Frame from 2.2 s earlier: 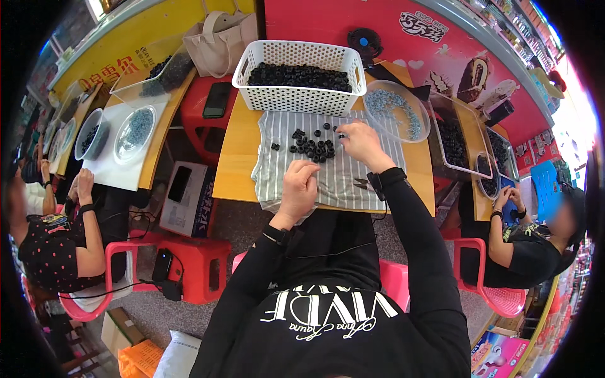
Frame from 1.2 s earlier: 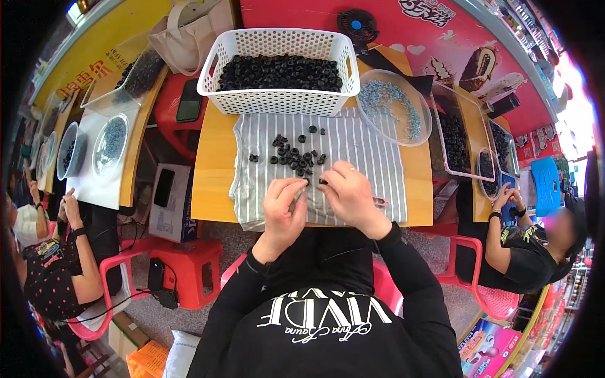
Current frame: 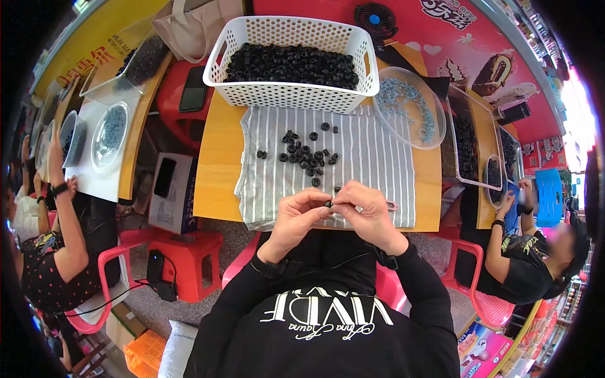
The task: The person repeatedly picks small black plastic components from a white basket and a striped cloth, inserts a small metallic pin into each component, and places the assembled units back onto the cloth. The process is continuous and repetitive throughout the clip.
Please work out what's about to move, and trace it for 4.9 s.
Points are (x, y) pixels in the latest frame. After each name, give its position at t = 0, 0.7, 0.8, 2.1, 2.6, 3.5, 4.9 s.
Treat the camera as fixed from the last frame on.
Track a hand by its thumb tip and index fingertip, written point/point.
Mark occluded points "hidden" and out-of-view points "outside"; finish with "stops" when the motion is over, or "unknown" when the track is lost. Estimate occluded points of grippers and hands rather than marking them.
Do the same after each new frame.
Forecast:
small black plastic plug: (337, 189) hidden hidden (334, 206) hidden hidden hidden
left hand: (326, 211)/(330, 199) (321, 209)/(326, 196) (322, 209)/(327, 196) (324, 211)/(329, 198) (322, 208)/(329, 199) (327, 211)/(335, 198) (358, 235)/(363, 220)
right hand: (336, 206)/(337, 205) (342, 193)/(339, 188) (342, 194)/(341, 190) (337, 205)/(334, 205) (334, 207)/(335, 206) (328, 221)/(323, 209) (321, 230)/(317, 220)

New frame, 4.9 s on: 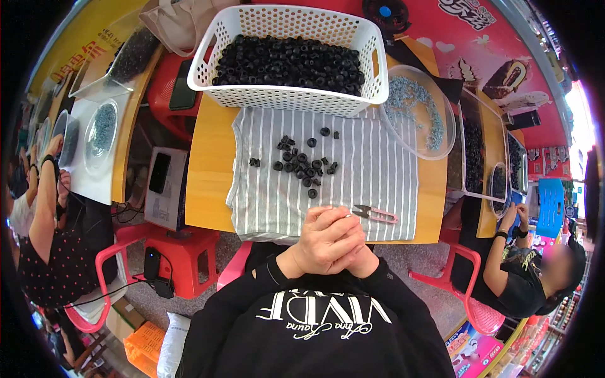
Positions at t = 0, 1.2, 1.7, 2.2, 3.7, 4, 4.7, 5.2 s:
small bluish metal pins: hidden hidden hidden hidden hidden (384, 138) (351, 163) hidden
left hand: (355, 250)/(361, 236) (307, 217)/(314, 207) (313, 215)/(316, 204) (318, 214)/(323, 205) (320, 217)/(323, 208) (318, 219)/(321, 208) (315, 216)/(322, 204) (327, 203)/(332, 195)
right hand: (317, 241)/(313, 232) (333, 178)/(324, 165) (335, 203)/(331, 196) (367, 170)/(364, 159) (414, 122)/(413, 116) (383, 145)/(382, 140) (353, 169)/(354, 160) (349, 177)/(355, 172)

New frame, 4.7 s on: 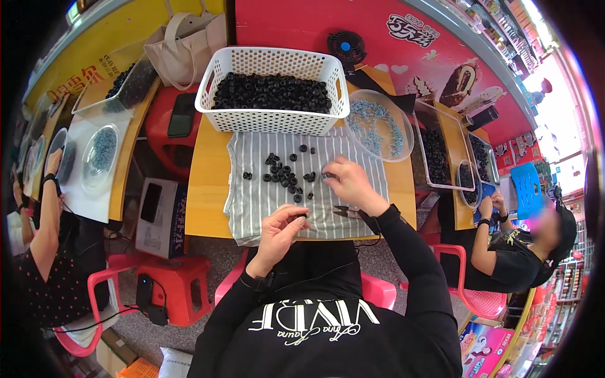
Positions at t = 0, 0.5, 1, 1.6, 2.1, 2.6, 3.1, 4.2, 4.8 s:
small bluish metal pins: (326, 175) hidden hidden (333, 193) (328, 198) (328, 197) (330, 199) stops
left hand: (301, 220)/(305, 209) (310, 206)/(314, 199) (309, 197)/(312, 192) (323, 196)/(326, 188) (323, 199)/(326, 193) (324, 200)/(326, 194) (322, 195)/(326, 187) (325, 204)/(327, 205) (325, 200)/(326, 208)
right hand: (329, 179)/(328, 172) (326, 187)/(331, 182) (327, 188)/(327, 184) (336, 194)/(336, 193) (333, 197)/(331, 195) (332, 201)/(331, 197) (336, 202)/(337, 198) (335, 205)/(333, 205) (338, 204)/(337, 200)

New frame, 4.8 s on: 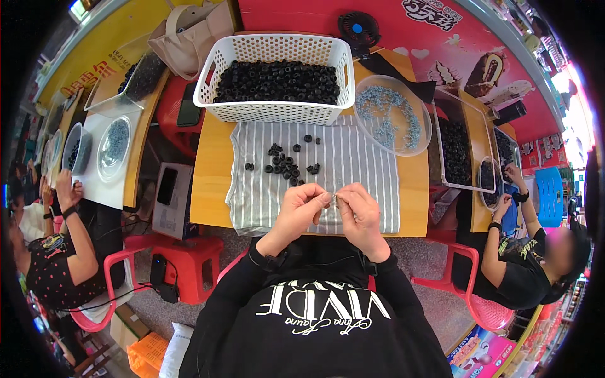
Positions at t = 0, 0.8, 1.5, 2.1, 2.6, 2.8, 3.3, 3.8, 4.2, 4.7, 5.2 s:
black plastic ring: hidden hidden hidden hidden hidden hidden hidden hidden hidden (304, 205) (306, 217)
small bluish metal pins: (335, 197) hidden hidden (327, 178) (330, 186) (328, 188) hidden hidden hidden hidden hidden
left hand: (328, 195)/(329, 203) (327, 189)/(332, 185) (319, 185)/(322, 178) (323, 180)/(327, 181) (324, 185)/(328, 184) (322, 182)/(325, 185) (319, 177)/(322, 168) (312, 207)/(307, 202) (320, 193)/(318, 187) (303, 210)/(310, 196) (303, 222)/(308, 210)
right hand: (340, 200)/(339, 196) (349, 193)/(349, 186) (348, 171)/(348, 165) (334, 182)/(332, 179) (334, 190)/(334, 188) (334, 191)/(336, 190) (356, 185)/(356, 182) (358, 200)/(358, 200) (360, 203)/(359, 202) (348, 208)/(348, 207) (315, 220)/(314, 217)

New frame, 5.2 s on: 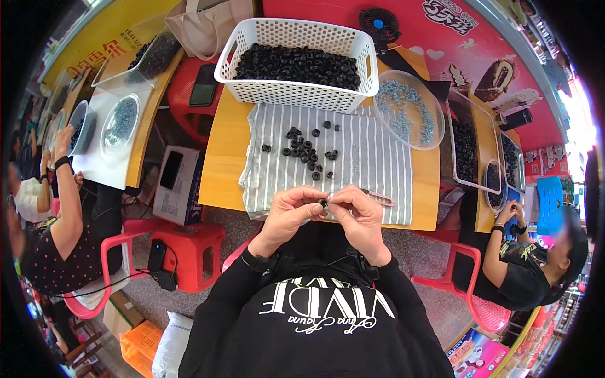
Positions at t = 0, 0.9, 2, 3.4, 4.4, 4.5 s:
black plastic ring: (322, 203) (323, 208) (300, 193) (325, 202) (324, 210) (324, 211)
left hand: (319, 208)/(324, 196) (321, 215)/(324, 206) (292, 191)/(304, 185) (317, 204)/(324, 195) (318, 208)/(326, 204) (319, 208)/(327, 206)
right hand: (331, 206)/(331, 203) (330, 211)/(327, 206) (332, 180)/(334, 173) (332, 203)/(331, 200) (327, 213)/(330, 211) (327, 214)/(331, 212)

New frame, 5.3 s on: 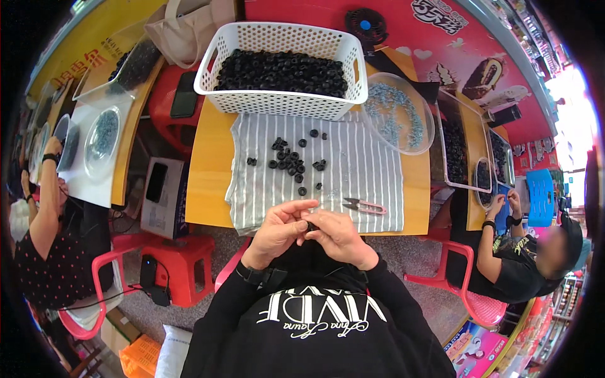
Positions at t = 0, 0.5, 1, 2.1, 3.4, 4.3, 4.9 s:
black plastic ring: (302, 191) (302, 191) (302, 191) (302, 191) (300, 198) (290, 202) (299, 217)
left hand: (306, 223)/(315, 202) (308, 220)/(315, 200) (325, 227)/(329, 207) (335, 235)/(337, 219) (295, 202)/(300, 192) (282, 202)/(285, 192) (292, 215)/(298, 205)
right hand: (308, 235)/(304, 218) (315, 224)/(310, 211) (309, 228)/(308, 214) (317, 223)/(317, 216) (391, 336)/(397, 338) (312, 203)/(316, 200) (309, 225)/(309, 217)

